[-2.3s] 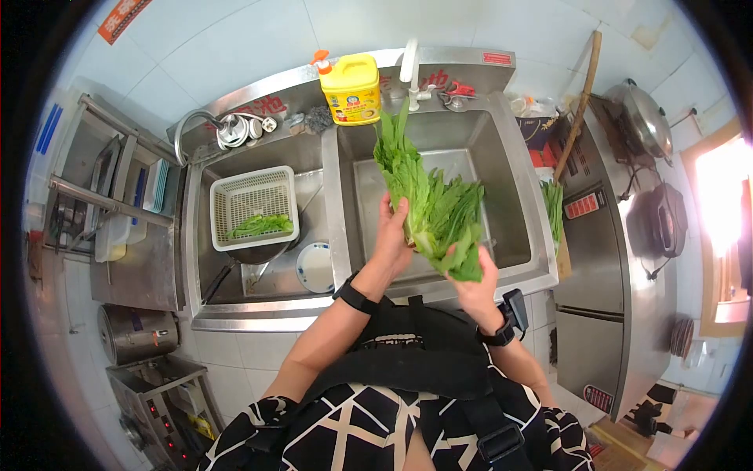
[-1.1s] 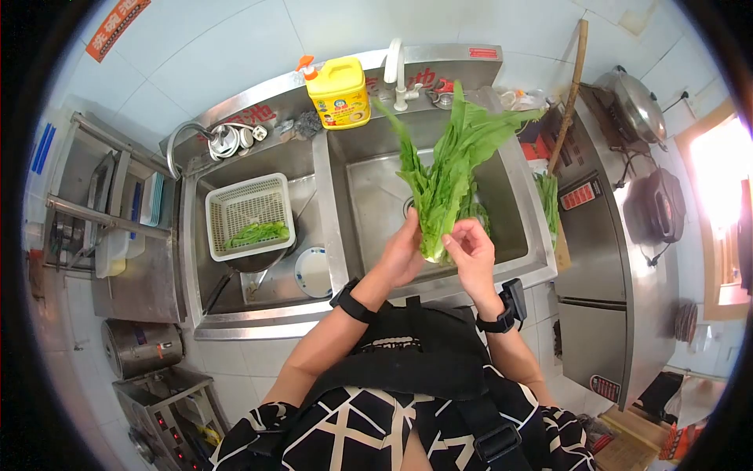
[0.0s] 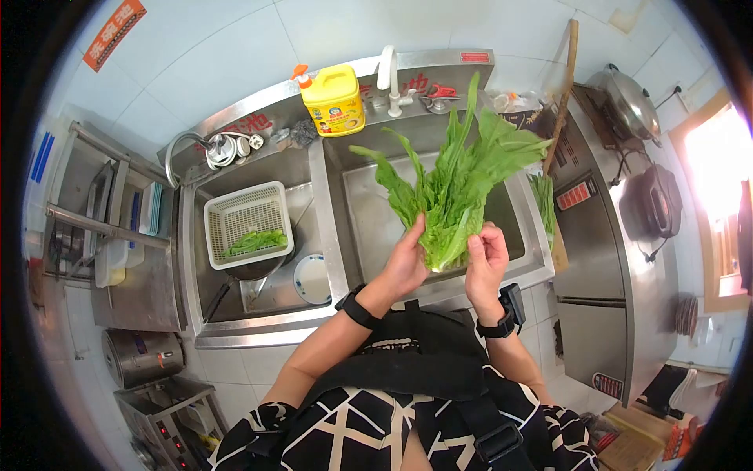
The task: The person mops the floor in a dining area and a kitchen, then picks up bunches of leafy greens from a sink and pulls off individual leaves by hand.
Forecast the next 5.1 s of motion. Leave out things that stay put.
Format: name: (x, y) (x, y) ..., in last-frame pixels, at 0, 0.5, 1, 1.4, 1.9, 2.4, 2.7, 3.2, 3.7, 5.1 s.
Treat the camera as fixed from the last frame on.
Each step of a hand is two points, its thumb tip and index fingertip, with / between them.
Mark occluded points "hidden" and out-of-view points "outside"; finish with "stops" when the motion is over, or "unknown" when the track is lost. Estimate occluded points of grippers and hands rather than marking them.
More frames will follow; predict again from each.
bunch of green lettuce: (455, 194) (471, 193) (466, 198) (467, 198) (509, 234) (532, 229) (495, 223) (495, 221) (490, 214) (468, 206)
left hand: (423, 217)/(445, 210) (442, 237)/(439, 229) (450, 235)/(449, 227) (438, 243)/(438, 230) (482, 266)/(484, 254) (479, 254)/(483, 249) (483, 264)/(486, 248) (469, 256)/(472, 247) (473, 261)/(478, 244) (455, 248)/(454, 233)
right hand: (467, 237)/(474, 232) (461, 240)/(467, 223) (474, 247)/(465, 236) (459, 253)/(464, 231) (499, 273)/(502, 260) (522, 280)/(508, 275) (499, 269)/(488, 256) (496, 261)/(495, 246) (490, 261)/(498, 247) (487, 253)/(486, 237)

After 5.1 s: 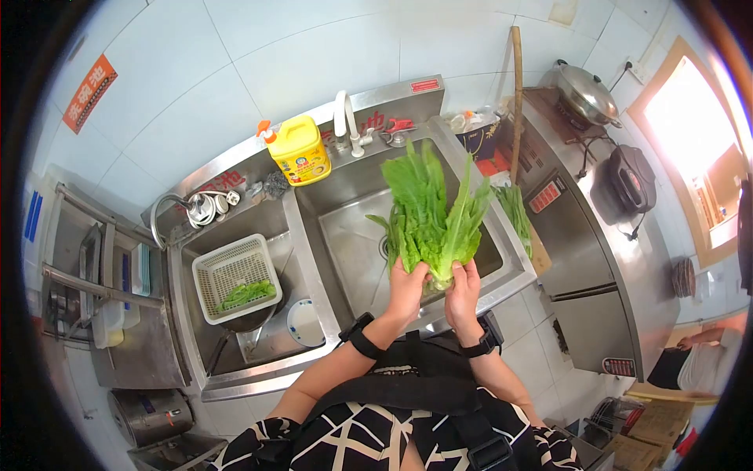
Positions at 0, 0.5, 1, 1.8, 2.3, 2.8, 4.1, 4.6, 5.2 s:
bunch of green lettuce: (433, 224) (429, 226) (420, 226) (421, 227) (402, 231) (430, 229) (420, 246) (375, 293) (369, 322)
left hand: (427, 264)/(424, 251) (437, 273)/(432, 255) (427, 261)/(423, 247) (429, 258)/(428, 244) (414, 248)/(418, 244) (424, 268)/(436, 263) (404, 284)/(405, 277) (380, 332)/(382, 322) (367, 335)/(359, 324)
right hand: (458, 262)/(455, 249) (456, 257)/(448, 245) (458, 250)/(439, 242) (437, 273)/(439, 257) (473, 260)/(458, 259) (437, 284)/(428, 287) (451, 297)/(447, 288) (379, 261)/(377, 267) (278, 358)/(276, 356)

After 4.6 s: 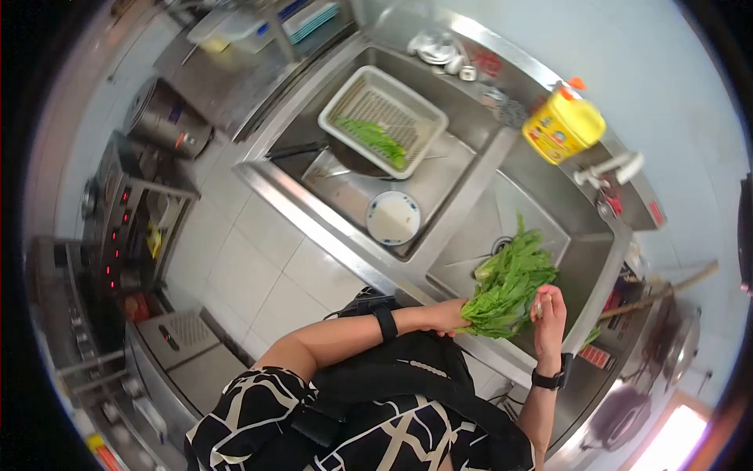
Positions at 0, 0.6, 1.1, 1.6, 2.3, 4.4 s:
bunch of green lettuce: (506, 294) (478, 295) (469, 306) (488, 293) (516, 272) hidden
large bunch of green lettuce: (504, 259) (504, 259) (504, 259) (504, 259) (504, 259) (534, 273)
left hand: (475, 322)/(479, 314) (451, 303)/(455, 287) (435, 313)/(437, 286) (418, 318)/(422, 293) (481, 302)/(481, 276) (542, 396)/(536, 399)
right hand: (548, 292)/(541, 292) (402, 257)/(399, 250) (290, 281)/(290, 281) (306, 252)/(309, 249) (507, 313)/(505, 305) (530, 365)/(531, 357)

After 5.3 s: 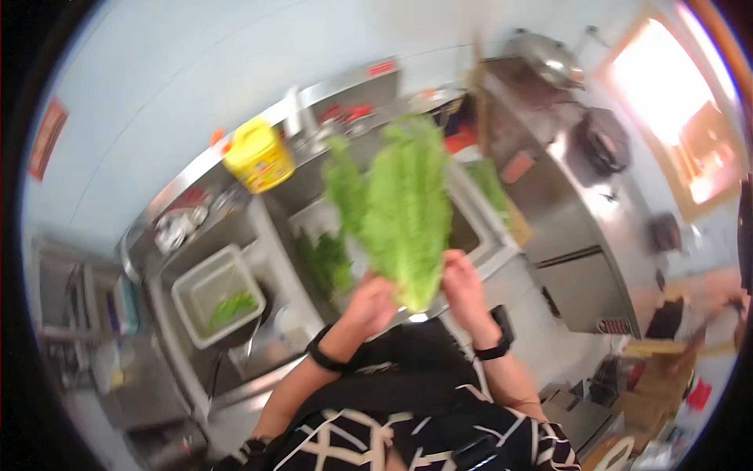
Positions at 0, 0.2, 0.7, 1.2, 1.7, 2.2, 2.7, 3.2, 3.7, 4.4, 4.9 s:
large bunch of green lettuce: (406, 218) (407, 217) (475, 261) (449, 244) (442, 232) (417, 229) (384, 219) (364, 213) (365, 229) (382, 227) (437, 224)
left hand: (388, 285)/(401, 261) (399, 288)/(408, 263) (442, 290)/(452, 287) (453, 301)/(460, 283) (446, 305)/(447, 272) (444, 301)/(438, 264) (423, 294)/(405, 255) (409, 291)/(406, 257) (402, 278)/(406, 252) (411, 292)/(413, 262) (406, 273)/(399, 249)
right hand: (440, 271)/(435, 261) (416, 274)/(424, 253) (469, 292)/(476, 280) (490, 308)/(491, 299) (468, 306)/(474, 296) (472, 271)/(477, 265) (464, 240)/(466, 244) (423, 285)/(434, 273) (446, 283)/(447, 268) (444, 270)/(442, 260) (453, 275)/(450, 260)

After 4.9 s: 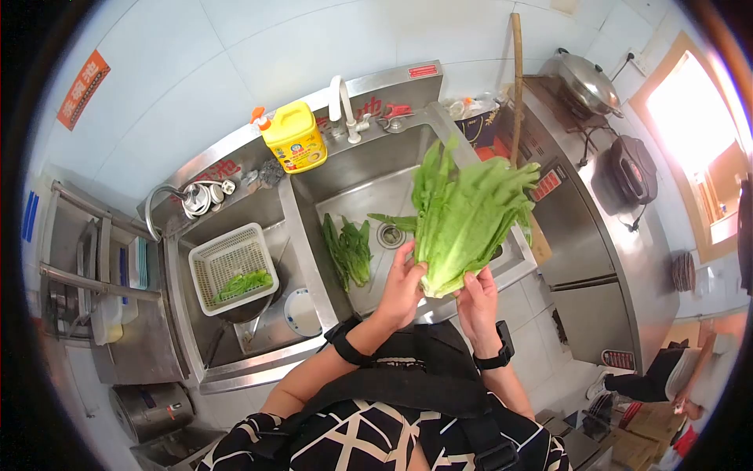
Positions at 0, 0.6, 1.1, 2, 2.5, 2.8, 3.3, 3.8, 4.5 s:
large bunch of green lettuce: (461, 221) (419, 198) (470, 208) (466, 222) (447, 222) (453, 223) (427, 209) (442, 213) (426, 231)
left hand: (426, 267)/(422, 243) (401, 254)/(422, 241) (437, 274)/(430, 241) (451, 282)/(454, 258) (441, 292)/(450, 260) (440, 289)/(450, 259) (440, 294)/(434, 253) (444, 298)/(441, 256) (433, 297)/(449, 268)
right hand: (470, 274)/(469, 259) (471, 260)/(466, 250) (446, 270)/(459, 250) (467, 283)/(469, 264) (475, 274)/(477, 269) (488, 281)/(489, 273) (457, 282)/(466, 273) (470, 278)/(478, 270) (498, 273)/(487, 280)

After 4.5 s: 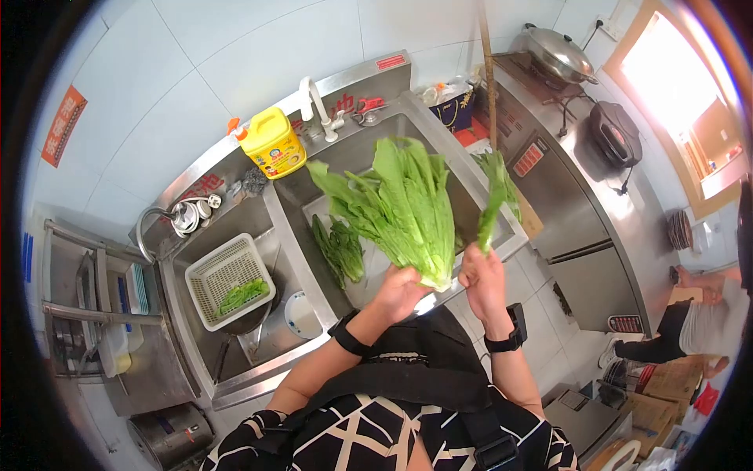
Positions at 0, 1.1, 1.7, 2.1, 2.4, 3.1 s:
large bunch of green lettuce: (406, 214) (414, 209) (433, 201) (447, 211) (411, 228) (395, 229)
left hand: (421, 279)/(434, 248) (409, 272)/(420, 263) (443, 271)/(441, 261) (433, 271)/(441, 250) (418, 279)/(431, 259) (415, 274)/(427, 254)
right hand: (483, 246)/(473, 255) (436, 270)/(437, 256) (449, 262)/(465, 238) (452, 274)/(464, 250) (482, 279)/(477, 274) (464, 271)/(463, 261)

